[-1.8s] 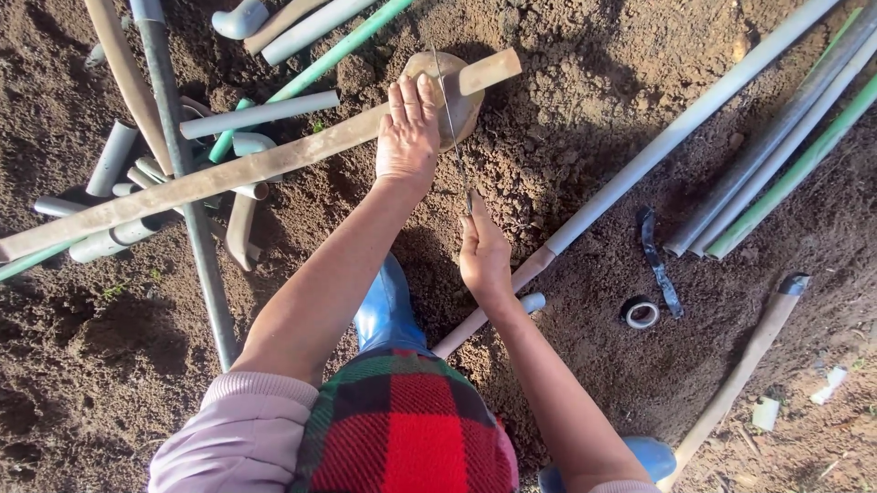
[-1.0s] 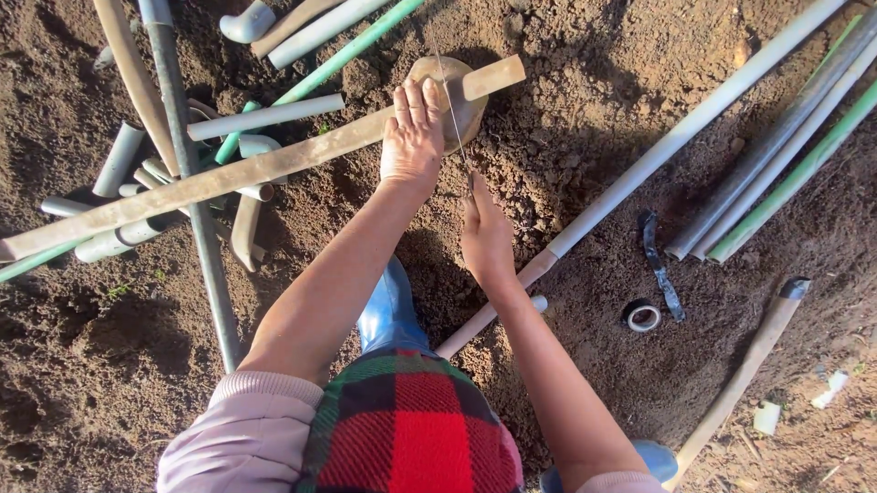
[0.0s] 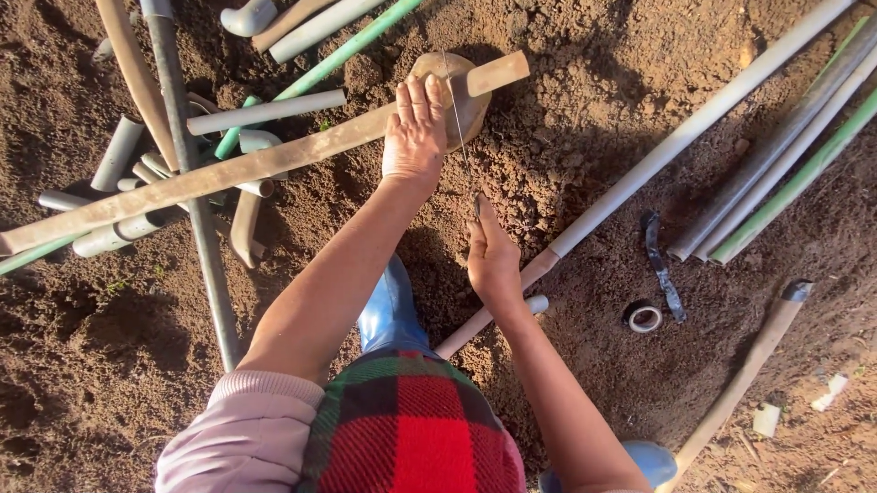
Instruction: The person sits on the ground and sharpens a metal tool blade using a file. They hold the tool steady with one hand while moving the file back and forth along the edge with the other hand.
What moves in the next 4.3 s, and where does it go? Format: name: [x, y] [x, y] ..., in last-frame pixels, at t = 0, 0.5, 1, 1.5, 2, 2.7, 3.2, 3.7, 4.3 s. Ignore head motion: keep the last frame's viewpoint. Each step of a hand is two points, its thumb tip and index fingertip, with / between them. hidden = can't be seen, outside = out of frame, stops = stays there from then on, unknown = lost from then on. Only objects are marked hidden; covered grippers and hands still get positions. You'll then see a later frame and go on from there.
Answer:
small hand saw with thin blade: [466, 162] [473, 161] [456, 115] [468, 164] [451, 101] [447, 93] [462, 153] [457, 128] [450, 96]
right hand: [475, 234]/[484, 199] [486, 223]/[492, 192] [465, 188]/[476, 158] [485, 233]/[487, 199] [465, 175]/[469, 139] [460, 164]/[465, 131] [478, 232]/[483, 198] [470, 202]/[475, 171] [462, 172]/[469, 138]

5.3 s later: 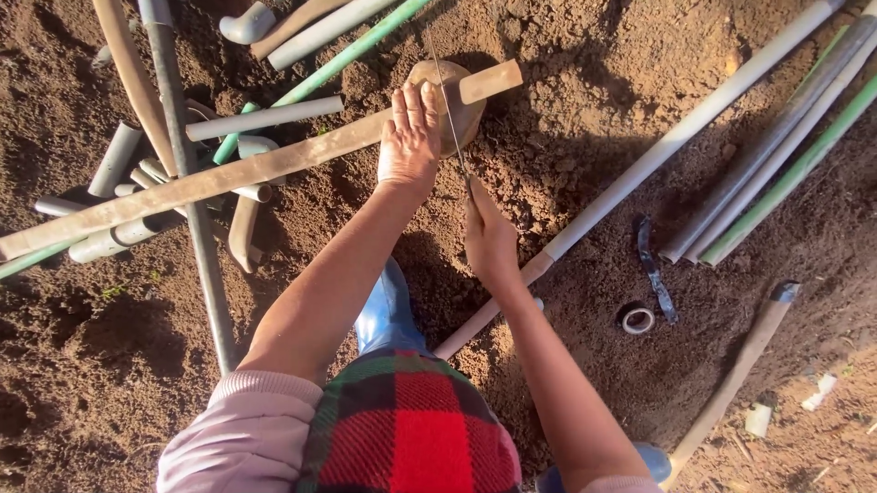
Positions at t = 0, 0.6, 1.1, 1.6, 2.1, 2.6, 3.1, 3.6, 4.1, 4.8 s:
small hand saw with thin blade: [455, 133] [446, 102] [459, 147] [456, 137] [447, 96] [465, 166] [457, 134] [448, 99] [472, 172] [464, 157]
long dusty tan pipe: [260, 167] [261, 165] [266, 166] [266, 167] [264, 166] [259, 170] [243, 175] [249, 172] stops
left hand: [423, 147]/[427, 90] [425, 143]/[426, 87] [421, 145]/[427, 88] [415, 144]/[427, 88] [427, 151]/[428, 83] [421, 137]/[430, 90] [425, 134]/[429, 88] [434, 132]/[429, 87] [427, 137]/[429, 92] [442, 141]/[428, 94]
right hand: [468, 207]/[473, 178] [459, 174]/[466, 136] [476, 225]/[481, 193] [472, 211]/[478, 182] [459, 167]/[464, 135] [476, 238]/[482, 199] [471, 205]/[475, 171] [462, 192]/[466, 144] [487, 239]/[492, 202] [479, 224]/[484, 190]

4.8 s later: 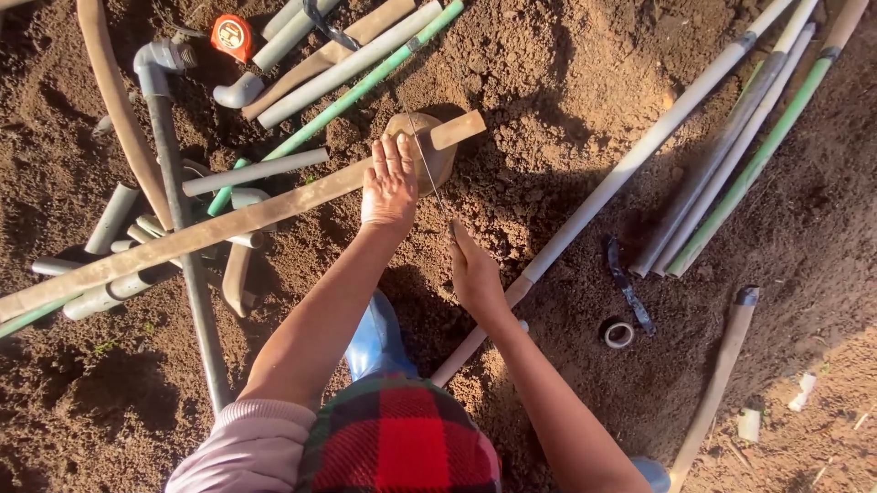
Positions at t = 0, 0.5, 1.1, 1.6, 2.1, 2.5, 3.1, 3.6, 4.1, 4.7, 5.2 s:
small hand saw with thin blade: [437, 193] [416, 140] [441, 203] [427, 163] [432, 173] [439, 181] [418, 140] [420, 143] [419, 143] [443, 205] [427, 174]
long dusty tan pipe: [247, 219] [244, 221] [247, 221] [245, 222] [258, 218] [297, 205] [245, 221] [259, 213] [222, 228] [239, 221] [244, 222]
left hand: [418, 181]/[403, 142] [409, 177]/[402, 139] [406, 180]/[403, 140] [402, 183]/[404, 138] [403, 184]/[404, 138] [412, 185]/[405, 139] [407, 176]/[401, 135] [405, 161]/[397, 145] [416, 166]/[403, 152] stops
right hand: [455, 251]/[457, 221] [438, 196]/[439, 172] [455, 259]/[458, 231] [445, 221]/[450, 194] [452, 227]/[451, 202] [456, 237]/[459, 209] [441, 203]/[441, 178] [443, 204]/[437, 187] [447, 210]/[441, 195] [463, 245]/[464, 228] [450, 235]/[449, 214]

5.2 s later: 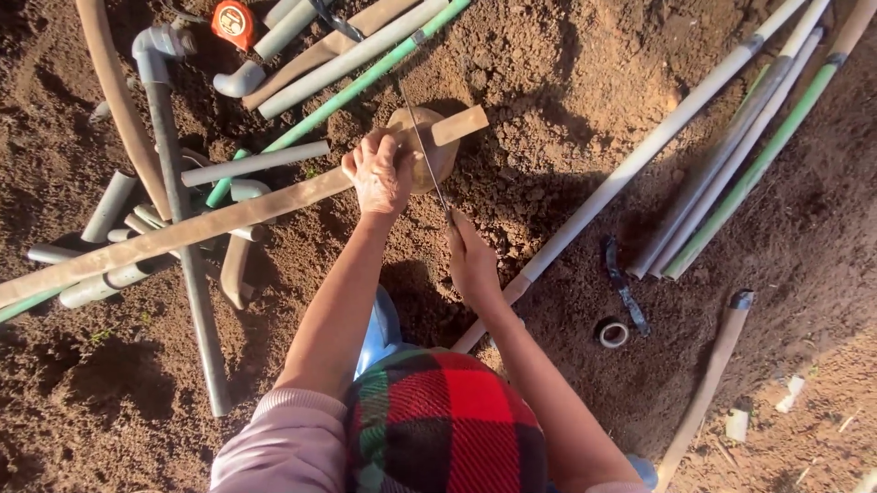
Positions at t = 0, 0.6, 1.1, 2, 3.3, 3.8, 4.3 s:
small hand saw with thin blade: [432, 171] [418, 143] [442, 208] [441, 207] [423, 156] [429, 172] [443, 201]
right hand: [453, 233]/[453, 211] [440, 198]/[441, 183] [459, 271]/[460, 246] [462, 265]/[462, 240] [447, 217]/[446, 199] [447, 232]/[448, 213] [460, 249]/[460, 228]

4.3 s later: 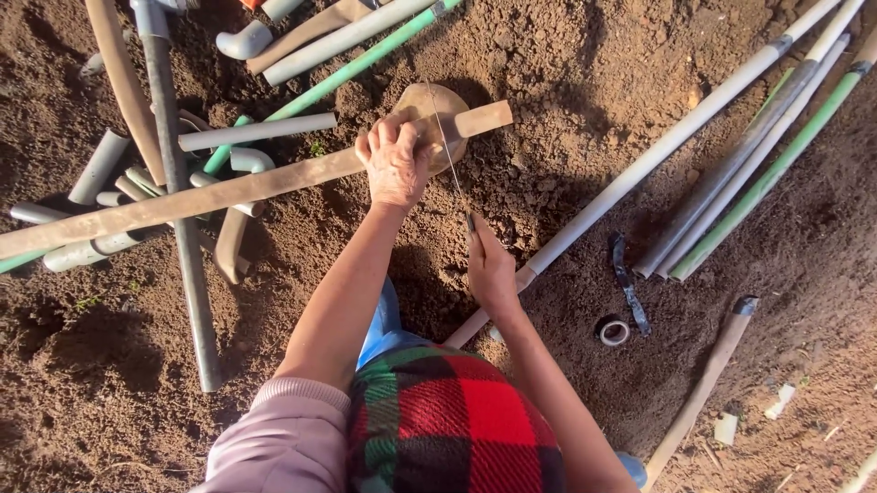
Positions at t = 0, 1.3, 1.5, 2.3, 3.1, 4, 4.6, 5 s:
small hand saw with thin blade: [458, 185] [449, 153] [455, 181] [451, 167] [444, 137] [442, 136] [457, 185] [449, 158]
right hand: [472, 236]/[473, 215] [464, 214]/[467, 195] [470, 251]/[472, 226] [469, 233]/[469, 211] [461, 202]/[461, 185] [460, 193]/[459, 180] [471, 241]/[470, 218] [464, 216]/[464, 196]

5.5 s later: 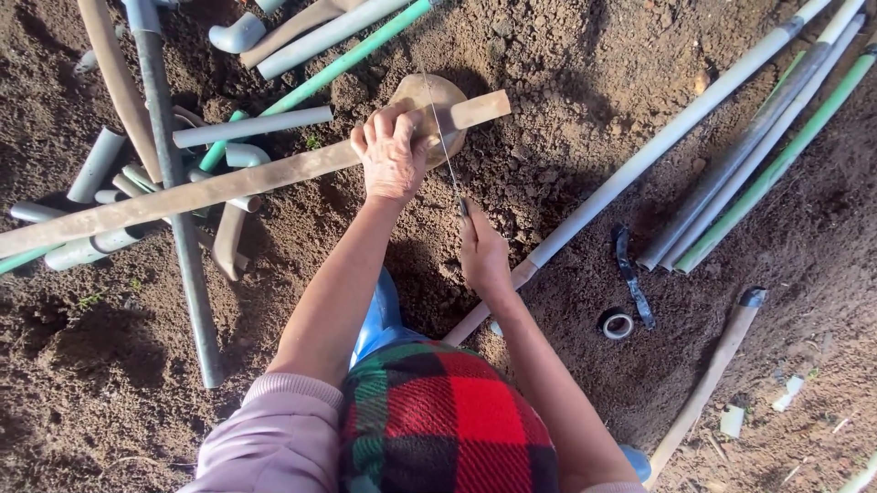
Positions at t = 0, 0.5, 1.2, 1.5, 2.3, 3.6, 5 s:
small hand saw with thin blade: [449, 164] [450, 159] [436, 120] [453, 175] [440, 127] [459, 193] [439, 132]
right hand: [465, 222]/[465, 202] [467, 220]/[469, 197] [455, 186]/[456, 169] [467, 239]/[471, 214] [459, 188]/[459, 171] [474, 252]/[476, 228] [456, 196]/[454, 178]

